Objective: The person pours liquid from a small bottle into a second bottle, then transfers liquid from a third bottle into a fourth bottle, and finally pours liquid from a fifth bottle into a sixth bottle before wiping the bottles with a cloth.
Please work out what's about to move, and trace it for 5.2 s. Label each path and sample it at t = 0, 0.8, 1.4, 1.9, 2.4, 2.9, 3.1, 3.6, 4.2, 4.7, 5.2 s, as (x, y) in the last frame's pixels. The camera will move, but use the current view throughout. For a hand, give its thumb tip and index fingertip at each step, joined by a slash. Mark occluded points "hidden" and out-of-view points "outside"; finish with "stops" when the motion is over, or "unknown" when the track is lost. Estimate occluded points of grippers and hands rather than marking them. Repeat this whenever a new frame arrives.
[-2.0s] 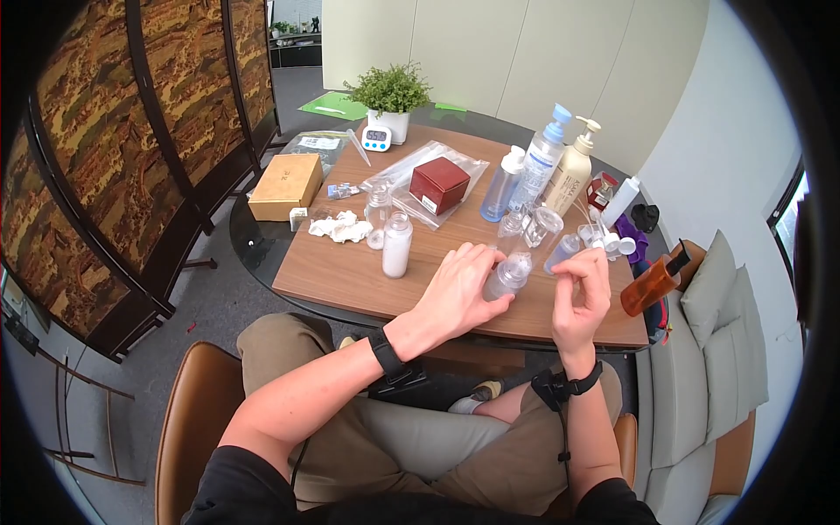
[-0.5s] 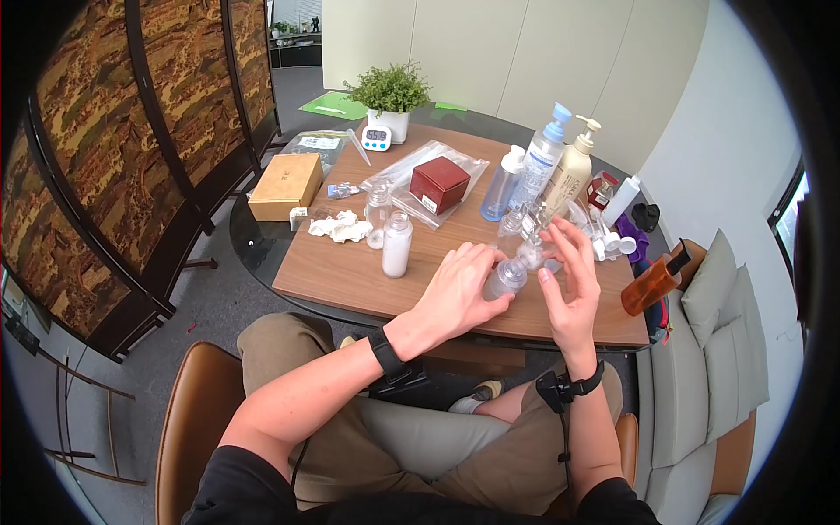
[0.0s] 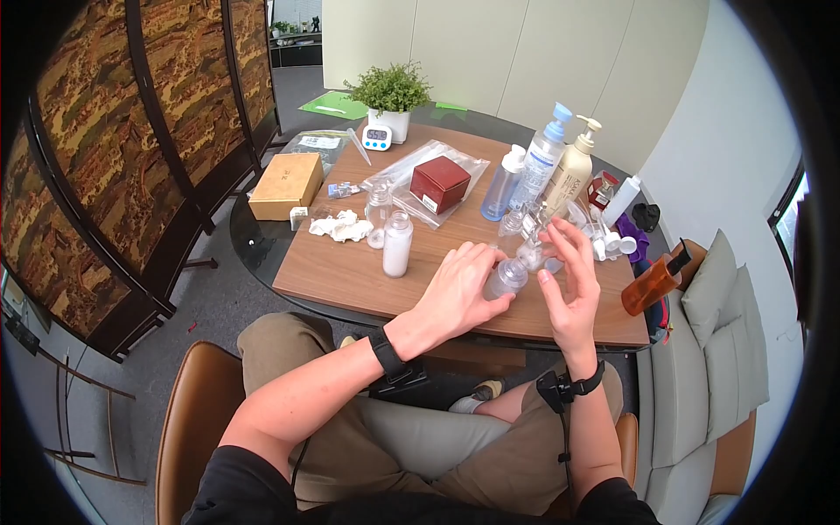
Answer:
small clear bottle with white lotion: (539, 244) (540, 245) (544, 245) (554, 238) (561, 246) (557, 241) (562, 242) (559, 244) (534, 253) stops
right hand: (542, 274)/(549, 227) (542, 276)/(550, 226) (543, 274)/(554, 222) (547, 265)/(561, 217) (553, 265)/(570, 218) (552, 266)/(562, 221) (553, 264)/(567, 221) (541, 259)/(558, 250) (519, 270)/(532, 265) (544, 282)/(550, 267) (513, 298)/(535, 280)

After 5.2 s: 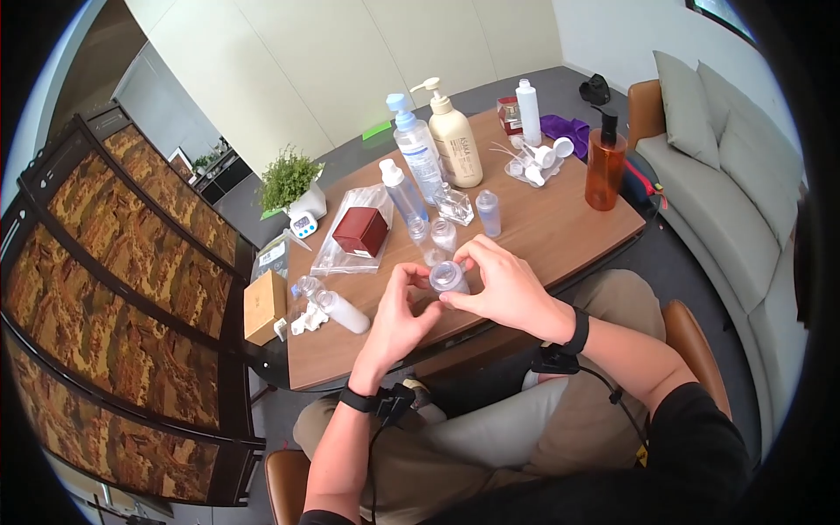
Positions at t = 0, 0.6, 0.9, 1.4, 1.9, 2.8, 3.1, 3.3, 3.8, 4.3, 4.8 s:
wide-mouth bluish translucent bottle: (449, 281) (454, 283) (455, 284) (460, 258) (468, 244) stops
small clear narrow-neck bottle: (424, 240) (424, 240) (408, 251) (415, 286) (442, 288) stops
left hand: (437, 302)/(423, 274) (428, 252)/(402, 226) (421, 261)/(401, 246) (420, 294)/(405, 270) (453, 296)/(435, 268) stops
right hand: (447, 297)/(462, 265) (450, 302)/(461, 268) (450, 302)/(462, 270) (454, 279)/(458, 239) (467, 268)/(454, 224) (470, 267)/(445, 229) stops

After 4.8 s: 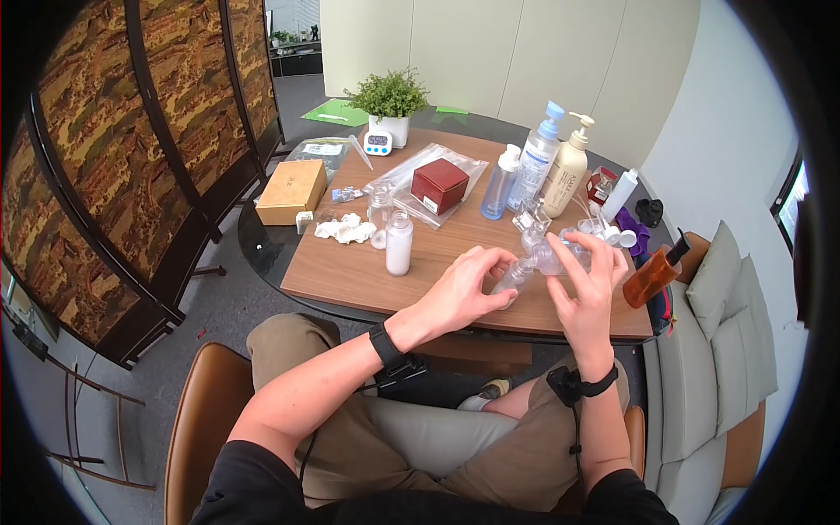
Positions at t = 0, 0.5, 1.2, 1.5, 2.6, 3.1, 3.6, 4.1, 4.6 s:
right hand: (554, 279)/(551, 237) (556, 278)/(551, 237) (556, 277)/(548, 239) (554, 275)/(543, 239) (555, 267)/(533, 239) (556, 268)/(532, 239) unknown

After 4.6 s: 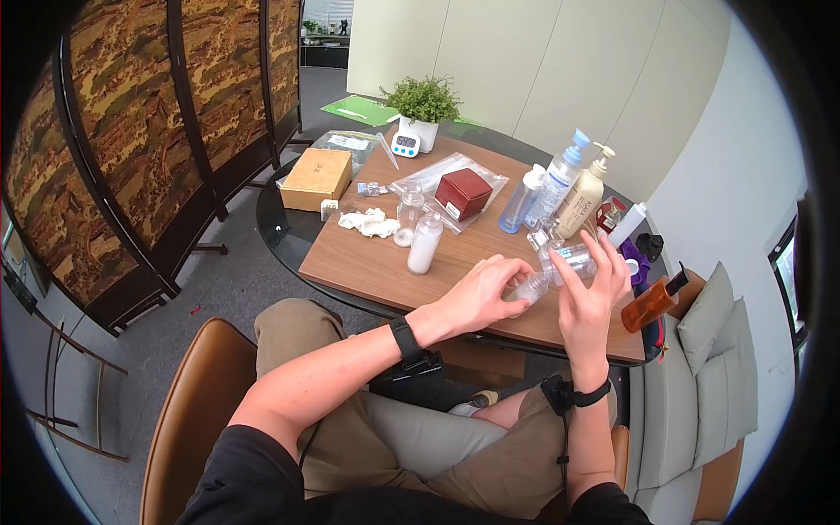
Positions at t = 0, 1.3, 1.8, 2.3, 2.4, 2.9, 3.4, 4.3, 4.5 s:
small clear bottle with white lotion: hidden (546, 261) (546, 261) (546, 261) (546, 261) (546, 268) (547, 300) (540, 294) (541, 294)
wide-mouth bluish translucent bottle: (570, 264) (490, 272) (488, 256) stops
small clear narrow-neck bottle: (528, 287) (510, 236) (548, 283) (581, 291) (575, 295) (570, 293) (585, 286) (581, 280) (584, 278)
left hand: (526, 306)/(527, 276) (510, 253)/(506, 208) (534, 296)/(542, 264) (546, 270)/(554, 228) (543, 269)/(549, 228) (543, 275)/(549, 238) (546, 306)/(550, 275) (543, 301)/(543, 272) (544, 302)/(542, 271)
right hand: (569, 283)/(554, 255) (488, 280)/(506, 258) (544, 294)/(555, 274) (576, 289)/(583, 288) (572, 293)/(578, 294) (567, 290)/(573, 287) (577, 288)/(587, 273) (571, 292)/(581, 260) (572, 291)/(581, 257)

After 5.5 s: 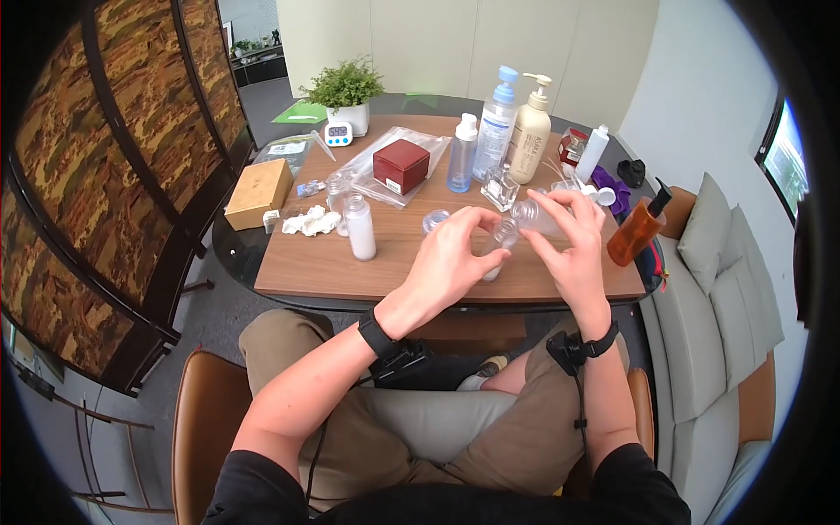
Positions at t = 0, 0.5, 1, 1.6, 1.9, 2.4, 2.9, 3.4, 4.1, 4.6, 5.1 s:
small clear bottle with white lotion: (500, 247) (499, 242) (467, 245) (440, 230) (442, 229) (458, 236) stops
small clear narrow-neck bottle: (541, 217) (545, 214) (548, 219) (535, 227) (532, 229) (510, 195) (500, 205) (502, 206) (499, 204) hidden hidden
left hand: (503, 255)/(493, 220) (499, 249)/(491, 215) (467, 250)/(458, 216) (442, 236)/(431, 205) (442, 229)/(431, 199) (461, 245)/(454, 207) (464, 242)/(454, 216) stops
right hand: (527, 236)/(532, 195) (530, 230)/(540, 191) (529, 231)/(541, 193) (517, 240)/(529, 202) (514, 241)/(525, 203) (492, 216)/(496, 181) (489, 223)/(489, 189) (500, 219)/(493, 188) (500, 218)/(491, 184) unknown

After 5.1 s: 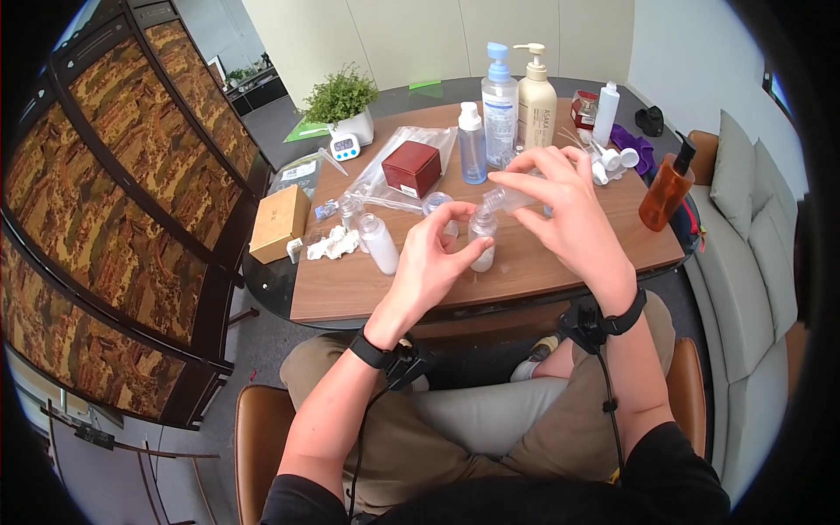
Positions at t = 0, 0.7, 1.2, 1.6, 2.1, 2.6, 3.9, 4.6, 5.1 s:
small clear narrow-neck bottle: hidden (509, 196) (509, 191) (506, 191) (503, 192) (504, 192) (511, 194) (526, 202) (516, 217)

